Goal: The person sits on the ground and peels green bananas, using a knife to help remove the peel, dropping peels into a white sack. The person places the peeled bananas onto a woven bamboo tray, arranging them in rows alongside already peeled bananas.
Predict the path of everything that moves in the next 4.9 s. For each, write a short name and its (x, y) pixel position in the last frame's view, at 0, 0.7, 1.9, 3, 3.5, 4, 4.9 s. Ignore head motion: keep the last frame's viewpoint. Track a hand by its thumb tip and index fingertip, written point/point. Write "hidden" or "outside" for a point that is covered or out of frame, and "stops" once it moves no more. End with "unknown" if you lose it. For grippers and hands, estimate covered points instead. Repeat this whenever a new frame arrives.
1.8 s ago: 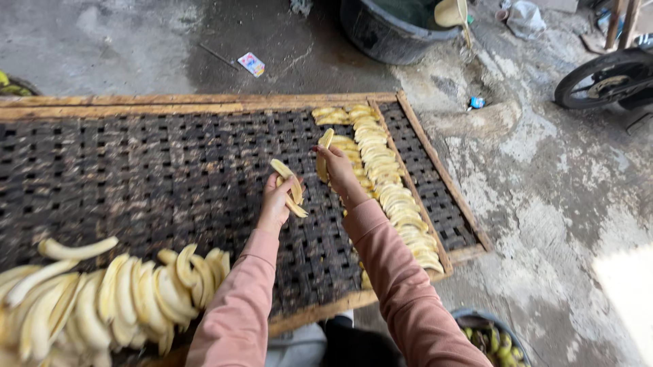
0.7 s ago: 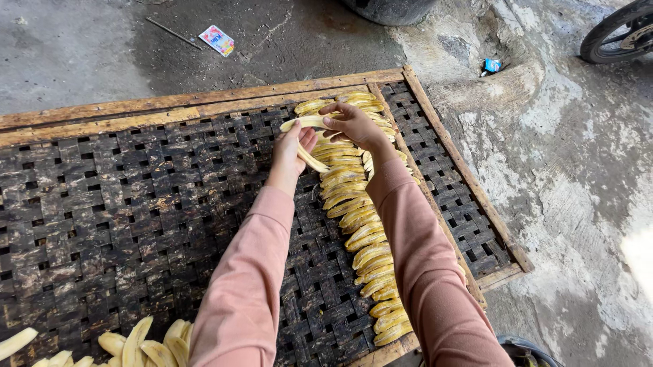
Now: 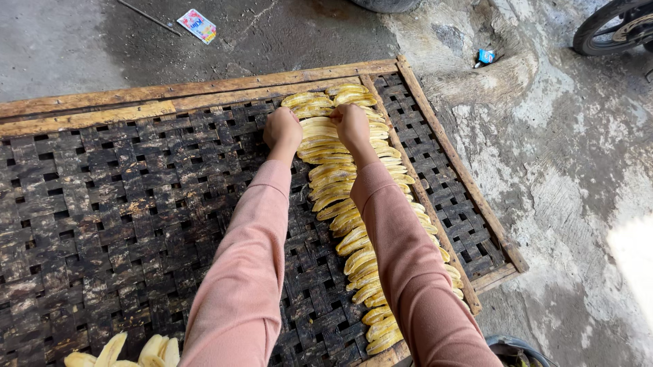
peeled banana slice: (291, 134) (282, 108) (240, 174) (263, 98) (260, 104) (253, 101) (253, 101)
left hand: (289, 115)/(297, 123) (276, 71)/(287, 51) (247, 148)/(249, 143) (238, 98)/(241, 92) (240, 109)/(245, 99) (183, 144)/(177, 118) outside
right hand: (333, 116)/(331, 112) (285, 119)/(280, 111) (259, 159)/(255, 146) (275, 106)/(273, 91) (283, 109)/(270, 93) (316, 128)/(320, 113) (137, 333)/(188, 278)

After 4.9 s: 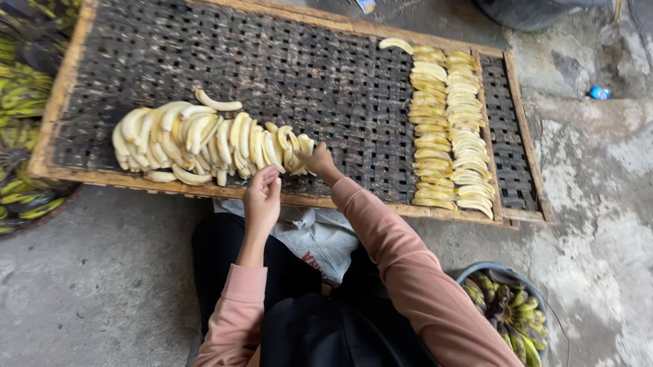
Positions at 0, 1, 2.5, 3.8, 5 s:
peeled banana slice: hidden hidden (389, 180) (390, 197) (390, 197)
peeled banana slice: hidden hidden (367, 190) (376, 167) (387, 189)
peeled banana slice: hidden hidden (362, 166) (379, 164) (374, 181)
peeled banana slice: hidden hidden (357, 166) (371, 165) (369, 181)
left hand: (279, 179)/(276, 167) (279, 189)/(276, 179) (376, 167)/(376, 161) (385, 168)/(379, 161) (376, 192)/(369, 177)
right hand: (288, 150)/(318, 140) (297, 151)/(316, 129) (385, 182)/(384, 174) (378, 194)/(378, 179) (391, 187)/(389, 181)

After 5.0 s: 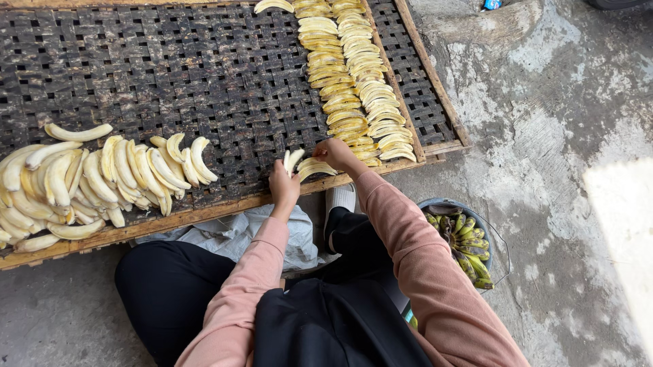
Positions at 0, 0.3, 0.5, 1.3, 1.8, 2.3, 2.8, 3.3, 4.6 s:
peeled banana slice: (296, 158) (296, 161) (298, 154) (304, 150) (306, 151) stops
peeled banana slice: (287, 161) (288, 163) (287, 159) (279, 152) (295, 143) (306, 144) stops
peeled banana slice: hidden hidden hidden hidden hidden hidden (194, 145) (197, 142) (303, 138)
left hand: (299, 169)/(286, 157) (301, 170)/(286, 158) (297, 155)/(290, 155) (264, 132)/(280, 130) (294, 133)/(291, 127) (299, 163)/(295, 155) (215, 158)/(169, 148) (210, 154)/(176, 143) (265, 128)/(260, 123)
right hand: (313, 160)/(310, 154) (310, 158)/(306, 156) (301, 140)/(299, 131) (301, 143)/(294, 140) (294, 138)/(290, 137) (309, 141)/(304, 134) (302, 135)/(299, 124) (294, 139)/(290, 130) (310, 134)/(303, 125)

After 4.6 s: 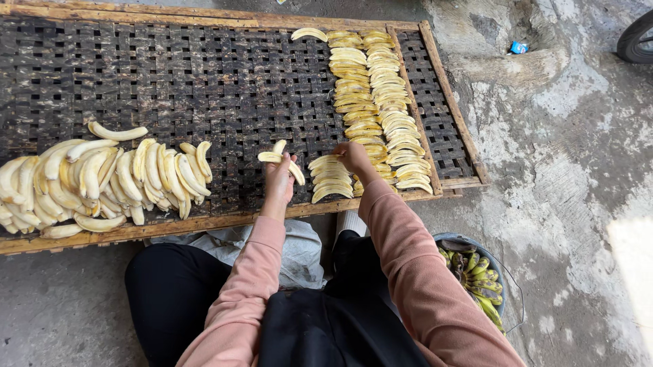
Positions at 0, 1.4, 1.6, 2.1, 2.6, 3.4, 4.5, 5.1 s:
peeled banana slice: (280, 149) (327, 154) (327, 154) (327, 154) (327, 154) hidden hidden hidden
peeled banana slice: (294, 170) (290, 152) (301, 140) (323, 145) (333, 147) (333, 147) hidden hidden
peeled banana slice: (270, 157) (281, 150) (294, 139) (294, 132) (335, 136) (328, 137) hidden hidden
peeled banana slice: hidden hidden hidden hidden hidden hidden (292, 131) (319, 126)
peeled banana slice: hidden hidden hidden hidden hidden hidden (298, 144) (283, 144)
left hand: (289, 147)/(284, 142) (295, 140)/(293, 141) (309, 128)/(308, 131) (297, 126)/(291, 120) (335, 126)/(336, 124) (227, 140)/(181, 126) (265, 115)/(305, 117) (294, 125)/(287, 125)
right hand: (331, 156)/(326, 148) (330, 129)/(330, 126) (307, 153)/(302, 136) (330, 135)/(324, 129) (344, 133)/(345, 125) (340, 131)/(342, 129) (287, 147)/(284, 121) (321, 115)/(317, 110)

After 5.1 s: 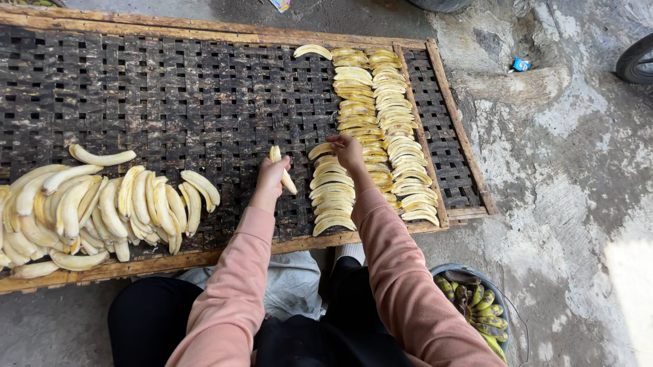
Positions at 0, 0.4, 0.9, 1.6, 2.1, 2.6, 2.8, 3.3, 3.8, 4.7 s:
peeled banana slice: (276, 155) (288, 157) (288, 146) (327, 147) (327, 147) (327, 147) (327, 147) (327, 147) (327, 147) hidden
peeled banana slice: (286, 178) (299, 171) (291, 158) (321, 128) (337, 137) (314, 137) stops
peeled banana slice: hidden hidden hidden hidden (201, 185) (201, 185) (201, 185) (200, 176) (236, 170) (311, 131)
peeled banana slice: hidden hidden hidden hidden hidden hidden hidden hidden (230, 166) (264, 118)
peeled banana slice: hidden hidden hidden hidden (192, 209) (192, 209) (186, 192) (189, 191) (206, 187) (258, 124)
left hand: (295, 147)/(287, 146) (293, 149)/(297, 145) (283, 139)/(284, 138) (318, 125)/(318, 122) (337, 129)/(336, 128) (272, 165)/(262, 149) (215, 202)/(183, 189) (207, 204)/(185, 194) (217, 196)/(201, 192) (275, 112)/(271, 115)
right hand: (323, 137)/(319, 131) (329, 144)/(327, 141) (291, 148)/(286, 139) (343, 125)/(339, 118) (343, 147)/(342, 143) (309, 130)/(311, 129) (227, 178)/(230, 161) (214, 190)/(213, 166) (228, 176)/(230, 167) (314, 121)/(315, 118)

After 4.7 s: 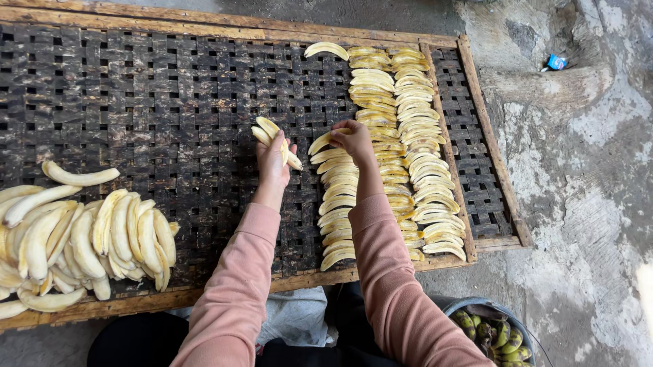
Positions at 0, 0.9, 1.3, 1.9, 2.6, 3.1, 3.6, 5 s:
peeled banana slice: (269, 127) (315, 114) (323, 138) (327, 141) hidden hidden hidden hidden
peeled banana slice: (289, 156) (299, 143) (296, 139) (316, 129) (325, 130) (325, 130) hidden hidden
peeled banana slice: (262, 137) (289, 126) (285, 125) (281, 117) (299, 112) (326, 115) hidden (336, 113)
handful of banana slices: hidden hidden hidden hidden hidden (155, 228) (146, 207) (268, 150)
left hand: (282, 120)/(278, 122) (299, 120)/(306, 120) (296, 124)/(301, 116) (290, 108)/(293, 102) (302, 101)/(297, 91) (138, 209)/(119, 193) (166, 206)/(99, 192) (274, 138)/(275, 131)
right hand: (327, 129)/(328, 125) (322, 114)/(317, 109) (327, 132)/(327, 126) (317, 121)/(319, 119) (316, 123)/(311, 114) (336, 107)/(331, 102) (309, 106)/(311, 85) (295, 153)/(289, 129)

